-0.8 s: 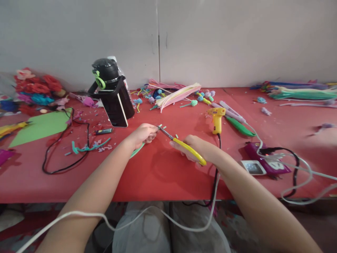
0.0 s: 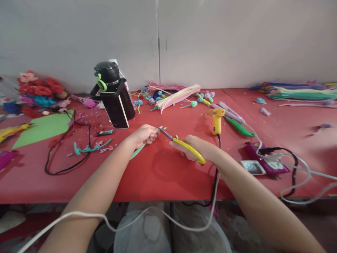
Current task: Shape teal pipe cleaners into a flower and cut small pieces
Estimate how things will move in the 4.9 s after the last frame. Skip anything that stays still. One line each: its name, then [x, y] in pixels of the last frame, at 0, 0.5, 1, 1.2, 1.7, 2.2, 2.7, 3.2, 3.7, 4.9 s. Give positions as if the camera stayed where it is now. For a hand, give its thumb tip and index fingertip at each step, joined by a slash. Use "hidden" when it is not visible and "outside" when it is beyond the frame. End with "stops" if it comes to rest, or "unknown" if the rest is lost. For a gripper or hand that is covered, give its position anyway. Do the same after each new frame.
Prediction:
yellow and red handled scissors: [179, 142] [180, 142] [180, 142] [179, 142] [179, 142] [182, 138] [177, 117] [174, 117] [180, 115] [175, 139]
left hand: [160, 130]/[157, 134] [160, 130]/[157, 134] [160, 130]/[157, 134] [160, 130]/[157, 134] [160, 131]/[156, 133] [160, 129]/[157, 135] [165, 130]/[157, 138] [169, 138]/[164, 143] [167, 133]/[161, 142] [153, 121]/[152, 128]
right hand: [172, 149]/[187, 154] [170, 149]/[188, 158] [170, 149]/[193, 161] [173, 151]/[187, 158] [176, 149]/[188, 156] [173, 141]/[188, 155] [161, 130]/[169, 133] [160, 134]/[170, 129] [162, 127]/[174, 126] [168, 144]/[186, 147]

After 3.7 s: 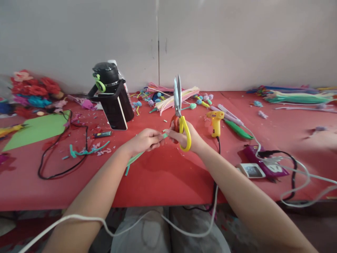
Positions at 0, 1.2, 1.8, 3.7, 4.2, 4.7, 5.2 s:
yellow and red handled scissors: [180, 117] [175, 142] [177, 144] [179, 143] [180, 142] [168, 124] [166, 122]
bunch of light teal pipe cleaners: [138, 155] [135, 151] [136, 151] [139, 152] [137, 151] [127, 150] [127, 149]
left hand: [167, 136]/[161, 144] [153, 124]/[152, 131] [156, 124]/[153, 132] [159, 132]/[155, 134] [157, 130]/[154, 135] [141, 122]/[141, 126] [141, 122]/[141, 126]
right hand: [163, 130]/[174, 129] [168, 147]/[186, 150] [168, 149]/[187, 154] [182, 160]/[187, 161] [175, 153]/[188, 160] [166, 124]/[176, 124] [165, 123]/[171, 121]

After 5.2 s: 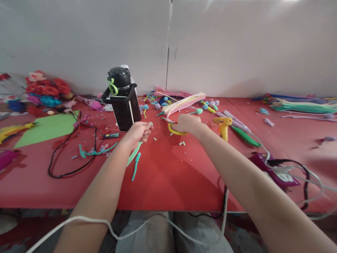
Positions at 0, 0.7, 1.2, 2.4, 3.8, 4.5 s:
yellow and red handled scissors: [174, 126] [191, 133] [189, 142] [178, 156] [179, 153] [189, 141]
bunch of light teal pipe cleaners: [136, 150] [136, 150] [136, 150] [149, 131] [153, 126] [160, 133]
left hand: [151, 124]/[151, 129] [152, 124]/[152, 129] [151, 124]/[152, 129] [150, 132]/[150, 138] [154, 126]/[153, 134] [162, 132]/[160, 140]
right hand: [173, 127]/[179, 124] [189, 134]/[198, 139] [189, 142]/[201, 151] [178, 159]/[188, 163] [176, 155]/[187, 158] [188, 142]/[198, 148]

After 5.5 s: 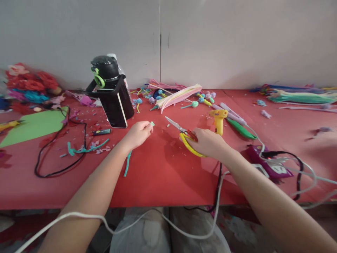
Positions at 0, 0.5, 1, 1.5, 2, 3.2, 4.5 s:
yellow and red handled scissors: [185, 134] [183, 141] [180, 143] [178, 143] [179, 143] [179, 143] [186, 142]
bunch of light teal pipe cleaners: [151, 125] [134, 150] [135, 149] [135, 150] [133, 150] [154, 121] [140, 150]
left hand: [153, 126]/[150, 134] [151, 123]/[152, 130] [155, 123]/[154, 129] [156, 125]/[158, 131] [155, 126]/[155, 133] [156, 125]/[157, 131] [162, 134]/[161, 136]
right hand: [184, 138]/[195, 143] [179, 145]/[196, 148] [175, 147]/[191, 150] [172, 147]/[188, 151] [173, 147]/[190, 151] [173, 148]/[189, 151] [180, 151]/[193, 160]

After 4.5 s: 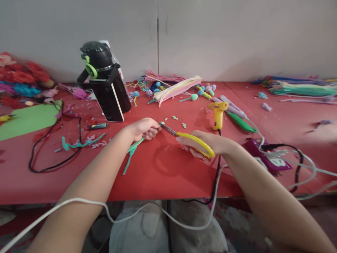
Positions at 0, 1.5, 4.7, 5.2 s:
yellow and red handled scissors: [183, 136] [183, 136] hidden [210, 125]
bunch of light teal pipe cleaners: [136, 144] [136, 144] [128, 148] [129, 148]
left hand: [159, 128]/[158, 130] [160, 128]/[156, 129] [159, 131]/[151, 137] [158, 129]/[155, 137]

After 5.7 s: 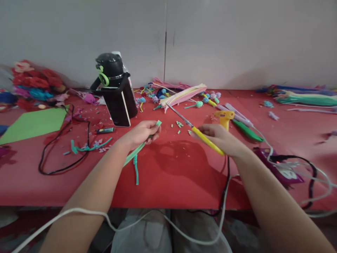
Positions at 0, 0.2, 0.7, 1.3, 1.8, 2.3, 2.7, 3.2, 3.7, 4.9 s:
yellow and red handled scissors: [196, 131] [191, 137] [185, 142] [189, 153] [193, 149] [193, 148] [193, 148] [191, 126] [190, 122] [193, 130]
bunch of light teal pipe cleaners: [137, 150] [135, 148] [138, 151] [142, 153] [146, 152] [146, 152] [147, 151] [143, 152] [148, 158] [141, 148]
left hand: [161, 127]/[159, 133] [156, 121]/[156, 127] [159, 124]/[159, 130] [167, 134]/[165, 140] [170, 135]/[168, 138] [170, 136]/[168, 138] [170, 135]/[168, 138] [168, 134]/[167, 139] [177, 146]/[175, 152] [160, 120]/[161, 128]
right hand: [188, 137]/[198, 141] [185, 143]/[198, 146] [179, 147]/[195, 150] [180, 164]/[203, 168] [190, 164]/[205, 172] [191, 161]/[206, 170] [190, 160]/[205, 169] [181, 138]/[196, 141] [170, 138]/[183, 137] [184, 136]/[200, 143]

